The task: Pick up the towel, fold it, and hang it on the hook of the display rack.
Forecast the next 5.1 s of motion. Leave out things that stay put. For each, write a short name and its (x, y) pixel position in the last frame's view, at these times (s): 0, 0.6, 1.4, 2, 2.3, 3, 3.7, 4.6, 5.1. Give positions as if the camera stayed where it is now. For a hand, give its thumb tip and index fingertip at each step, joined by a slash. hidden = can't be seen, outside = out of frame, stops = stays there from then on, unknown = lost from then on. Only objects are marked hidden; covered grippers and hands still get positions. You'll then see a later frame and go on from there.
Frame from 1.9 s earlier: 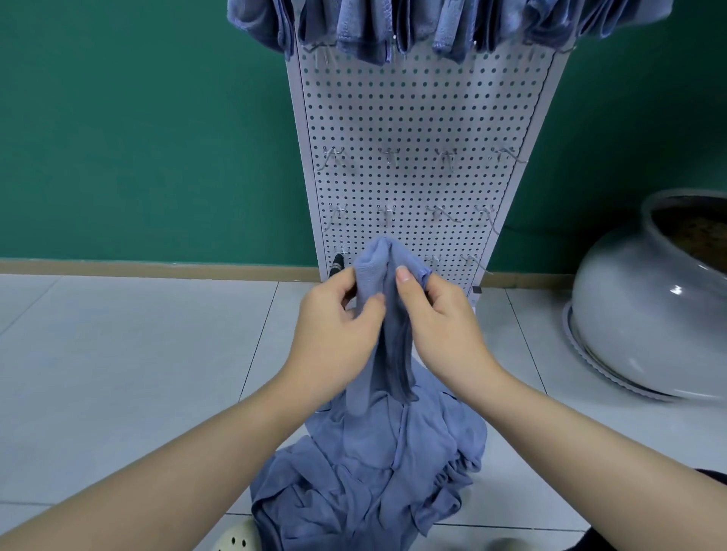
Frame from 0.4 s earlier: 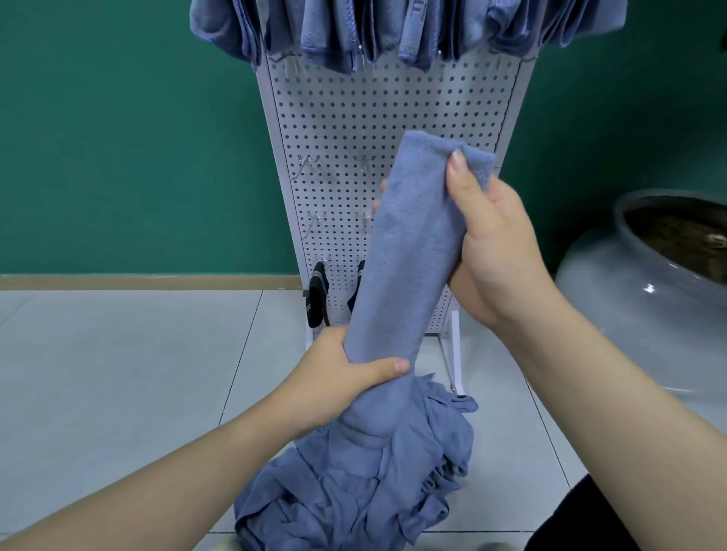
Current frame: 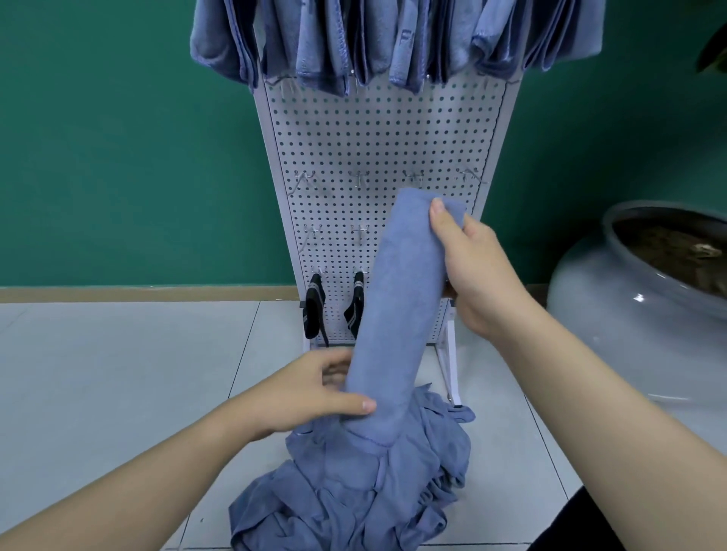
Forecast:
blue towel: (400, 312) (324, 307) (288, 323) (255, 227) (215, 78) (268, 80) (270, 109) (277, 120) (277, 120)
left hand: (375, 406)/(380, 371) (326, 305)/(332, 298) (321, 284)/(344, 287) (290, 225)/(291, 173) (214, 92)/(231, 70) (261, 99)/(267, 109) (272, 181)/(276, 182) (340, 394)/(339, 396) (363, 401)/(357, 406)
right hand: (435, 201)/(410, 217) (414, 249)/(410, 265) (353, 310)/(343, 251) (309, 178)/(323, 189) (258, 77)/(260, 85) (307, 103)/(298, 103) (313, 169)/(309, 171) (389, 395)/(391, 385) (375, 412)/(387, 398)

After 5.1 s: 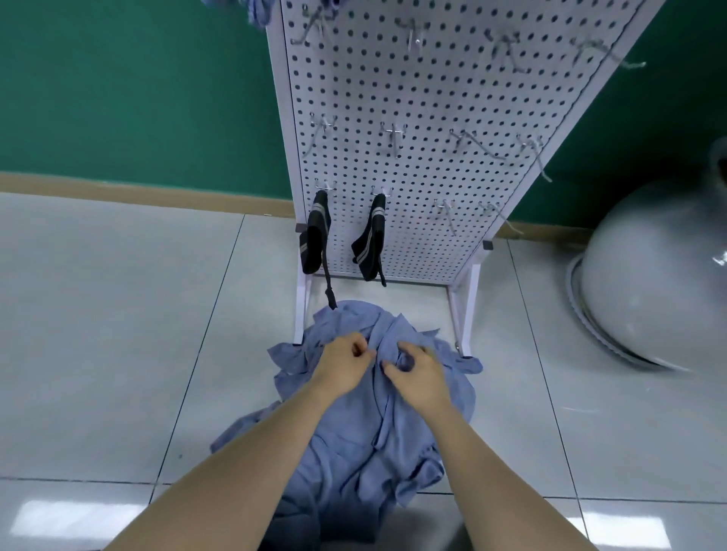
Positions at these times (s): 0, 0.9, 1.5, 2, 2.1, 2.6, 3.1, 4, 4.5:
blue towel: (381, 381) (449, 318) (475, 378) (405, 467) (394, 446) (444, 406) (402, 420) (349, 350) (392, 355)
left hand: (369, 353)/(363, 360) (455, 107)/(430, 132) (461, 388)/(457, 366) (396, 262)/(413, 272) (402, 268)/(422, 273) (407, 332)/(412, 342) (391, 290)/(409, 271) (268, 221)/(281, 220) (245, 229)/(264, 231)
right hand: (382, 367)/(396, 350) (450, 244)/(479, 280) (594, 129)/(602, 208) (442, 295)/(396, 346) (435, 294)/(383, 323) (466, 243)/(424, 277) (442, 281)/(403, 275) (497, 240)/(485, 244) (533, 232)/(520, 244)

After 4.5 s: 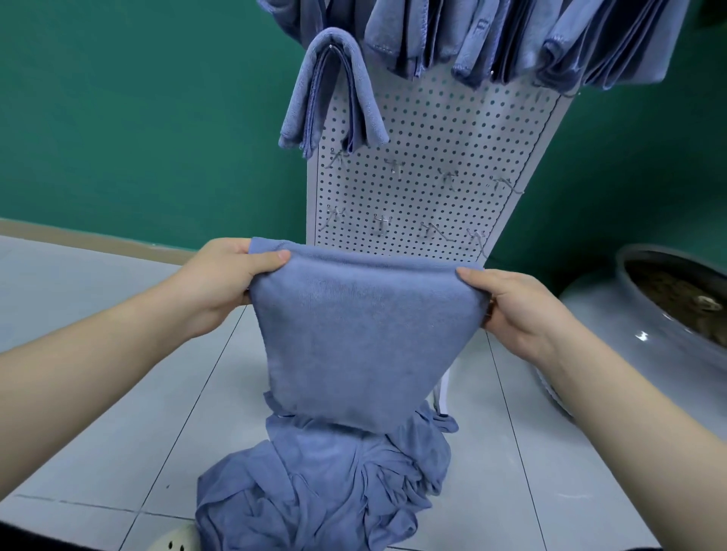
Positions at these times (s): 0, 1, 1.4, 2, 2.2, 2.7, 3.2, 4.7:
blue towel: (366, 335) (360, 321) (368, 318) (349, 308) (352, 294) (355, 297) (362, 329) (343, 354)
left hand: (287, 257)/(297, 260) (274, 239)/(274, 263) (282, 251)/(289, 265) (262, 224)/(273, 237) (260, 220)/(271, 222) (250, 218)/(258, 216) (257, 268)/(253, 272) (359, 287)/(338, 263)
right hand: (455, 274)/(452, 285) (475, 254)/(475, 259) (486, 242)/(484, 257) (468, 265)/(461, 267) (482, 247)/(475, 247) (475, 235)/(487, 218) (445, 288)/(441, 288) (363, 271)/(359, 301)

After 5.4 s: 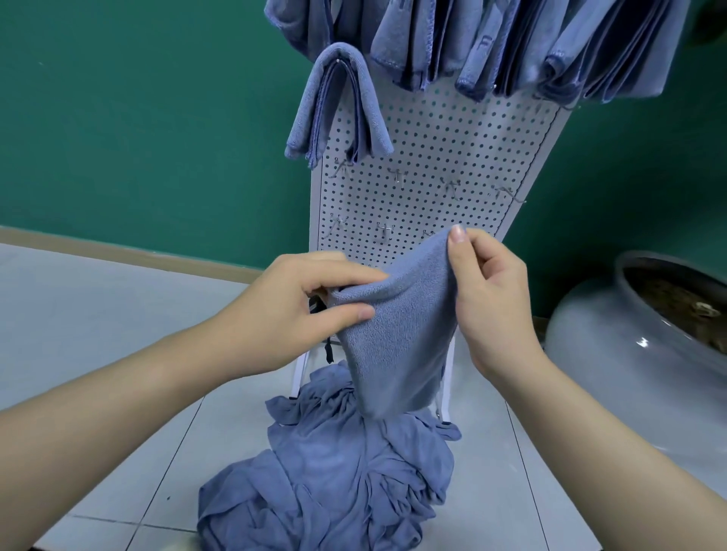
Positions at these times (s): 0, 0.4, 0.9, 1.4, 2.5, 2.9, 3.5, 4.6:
blue towel: (400, 324) (411, 337) (422, 326) (379, 350) (385, 305) (355, 351) (402, 310) (357, 369)
left hand: (370, 309)/(394, 282) (366, 299)/(339, 322) (372, 290)/(336, 311) (356, 280)/(357, 278) (367, 270)/(389, 252) (374, 269)/(345, 255) (412, 350)/(407, 330) (382, 355)/(378, 362)
right hand: (453, 226)/(444, 267) (456, 226)/(443, 265) (464, 228)/(458, 254) (436, 241)/(413, 266) (414, 244)/(406, 282) (364, 264)/(368, 275) (486, 188)/(454, 192) (443, 309)/(454, 309)

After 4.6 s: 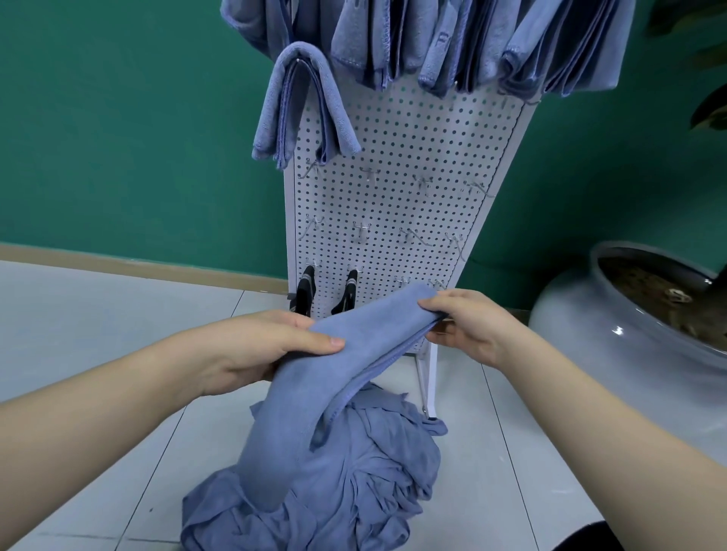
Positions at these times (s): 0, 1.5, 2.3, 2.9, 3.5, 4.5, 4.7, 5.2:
blue towel: (329, 369) (417, 231) (409, 64) (385, 53) (386, 91) (378, 123) stops
left hand: (349, 355)/(348, 362) (421, 219)/(407, 200) (380, 53)/(388, 65) (347, 43)/(362, 49) (358, 111)/(365, 111) (297, 298)/(298, 283) (297, 363)/(300, 350) (319, 405)/(316, 397)
right hand: (416, 306)/(427, 305) (436, 182)/(455, 195) (433, 71)/(416, 29) (408, 55)/(395, 43) (411, 120)/(402, 106) (403, 290)/(405, 273) (396, 364)/(399, 350) (374, 416)/(374, 407)

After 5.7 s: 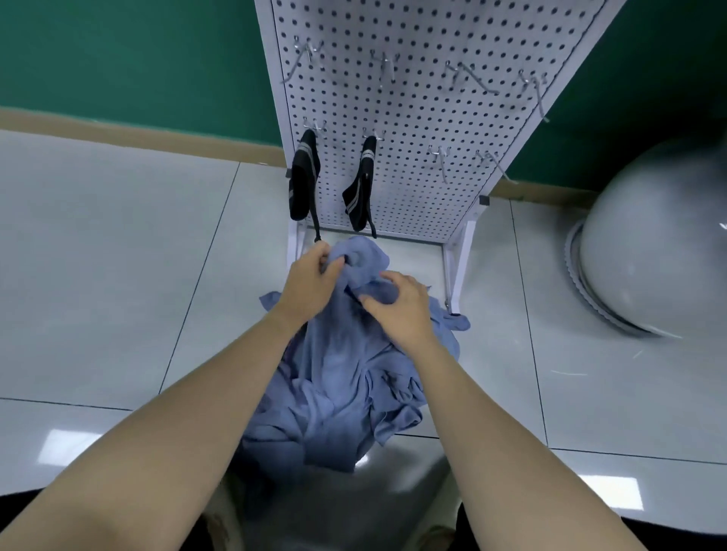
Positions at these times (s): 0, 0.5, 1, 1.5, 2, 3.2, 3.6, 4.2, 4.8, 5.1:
blue towel: (350, 295) (360, 229) (421, 295) (400, 240) (333, 304) (384, 218) (386, 264) (414, 241) (420, 239) (400, 230)
left hand: (336, 260)/(328, 272) (397, 60)/(396, 89) (424, 188)/(430, 30) (442, 285)/(418, 244) (339, 212)/(383, 203) (247, 117)/(294, 136) (281, 131)/(329, 156) (300, 172)/(325, 185) (213, 102)/(243, 136) (179, 80)/(229, 101)
right hand: (361, 298)/(377, 276) (347, 228)/(351, 225) outside/(477, 128) (450, 92)/(487, 133) (408, 194)/(382, 207) (580, 84)/(513, 126) (533, 115)/(492, 108) (623, 70)/(565, 69) (657, 66)/(586, 124) (622, 95)/(561, 131)

